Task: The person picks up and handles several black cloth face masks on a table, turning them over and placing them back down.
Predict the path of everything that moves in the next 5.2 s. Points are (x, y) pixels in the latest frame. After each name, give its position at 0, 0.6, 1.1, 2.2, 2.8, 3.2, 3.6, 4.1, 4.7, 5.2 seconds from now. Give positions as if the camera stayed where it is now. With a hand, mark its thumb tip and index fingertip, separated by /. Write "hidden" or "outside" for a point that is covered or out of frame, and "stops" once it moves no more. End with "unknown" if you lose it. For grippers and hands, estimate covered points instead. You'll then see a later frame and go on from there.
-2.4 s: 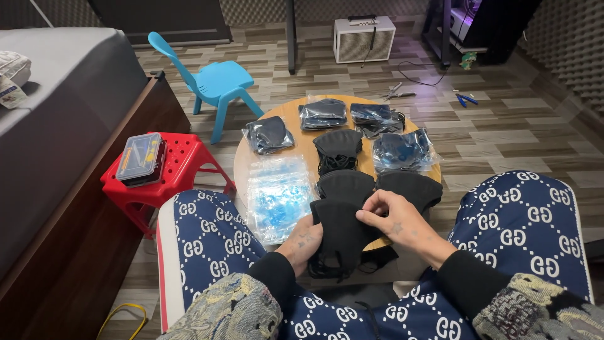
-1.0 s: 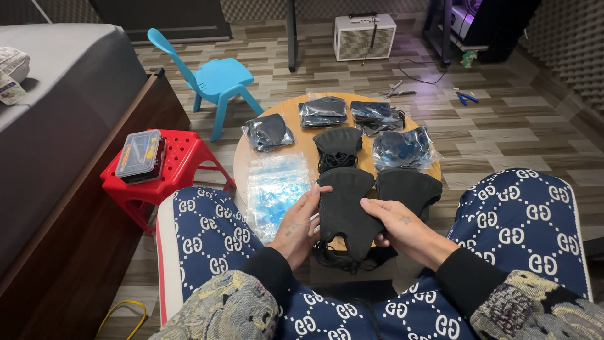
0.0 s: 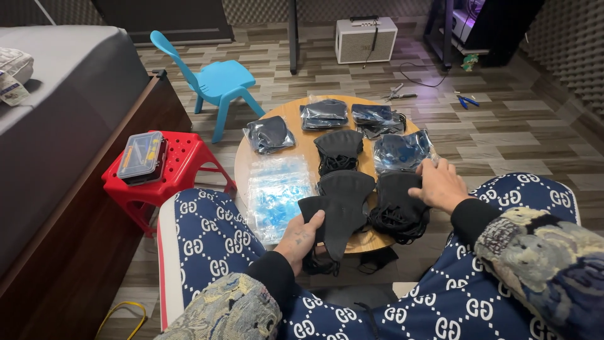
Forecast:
stack of black cloth masks: (332, 222) (334, 222) (334, 221) (347, 232) (350, 227) (352, 222) (353, 223) (350, 228) (336, 222) (335, 222)
black cloth face mask: (400, 191) (401, 191) (404, 191) (360, 230) hidden hidden hidden hidden hidden hidden
left hand: (324, 206)/(319, 213) (325, 207)/(319, 212) (326, 207)/(319, 211) (352, 211)/(350, 220) (336, 196)/(338, 213) (323, 186)/(335, 182) (325, 186)/(342, 187) (345, 214)/(343, 222) (327, 207)/(320, 211) (327, 208)/(319, 212)
right hand: (412, 191)/(421, 174) (416, 193)/(429, 176) (426, 178)/(426, 176) (371, 213)/(373, 216) (369, 206)/(374, 203) (372, 202)/(363, 215) (371, 202)/(360, 215) (366, 209)/(362, 217) (414, 189)/(422, 173) (417, 198)/(432, 178)

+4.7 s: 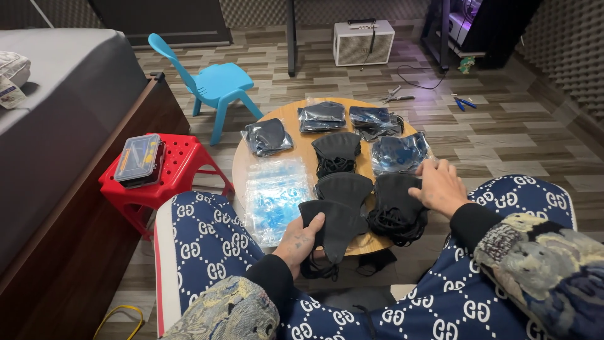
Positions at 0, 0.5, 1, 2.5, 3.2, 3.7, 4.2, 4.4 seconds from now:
stack of black cloth masks: (333, 225) (332, 225) (332, 225) (346, 231) stops
black cloth face mask: (399, 192) (398, 191) (400, 191) (348, 230) hidden hidden hidden hidden
left hand: (325, 210)/(317, 214) (324, 211)/(317, 215) (326, 209)/(317, 214) (332, 192)/(336, 213) (321, 196)/(334, 190) (323, 195)/(338, 193) (337, 202)/(347, 208) (342, 217)/(339, 221)
right hand: (411, 191)/(419, 175) (415, 200)/(429, 180) (423, 182)/(429, 179) (369, 220)/(373, 216) (368, 206)/(361, 221) (367, 204)/(359, 221) (364, 201)/(360, 213) (364, 203)/(360, 213)

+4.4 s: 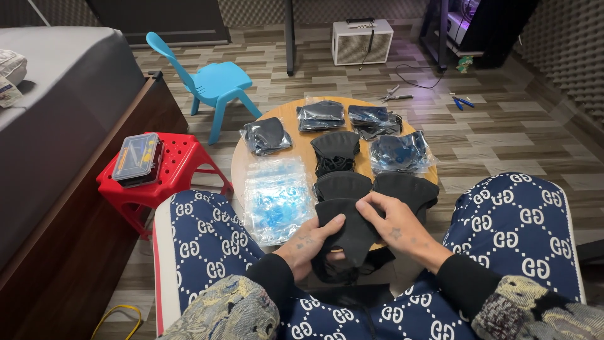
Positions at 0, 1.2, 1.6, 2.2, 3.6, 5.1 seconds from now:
stack of black cloth masks: (347, 228) (332, 225) (332, 224) (327, 221) (349, 230) (348, 225)
black cloth face mask: (406, 189) (406, 189) (393, 191) (398, 183) (350, 228) hidden
left hand: (340, 216)/(338, 220) (325, 210)/(319, 213) (326, 211)/(319, 214) (321, 208)/(312, 210) (333, 203)/(337, 218) (345, 217)/(342, 219)
right hand: (362, 202)/(359, 211) (408, 197)/(421, 177) (410, 194)/(426, 178) (423, 172)/(418, 171) (362, 211)/(366, 211) (361, 203)/(359, 207)

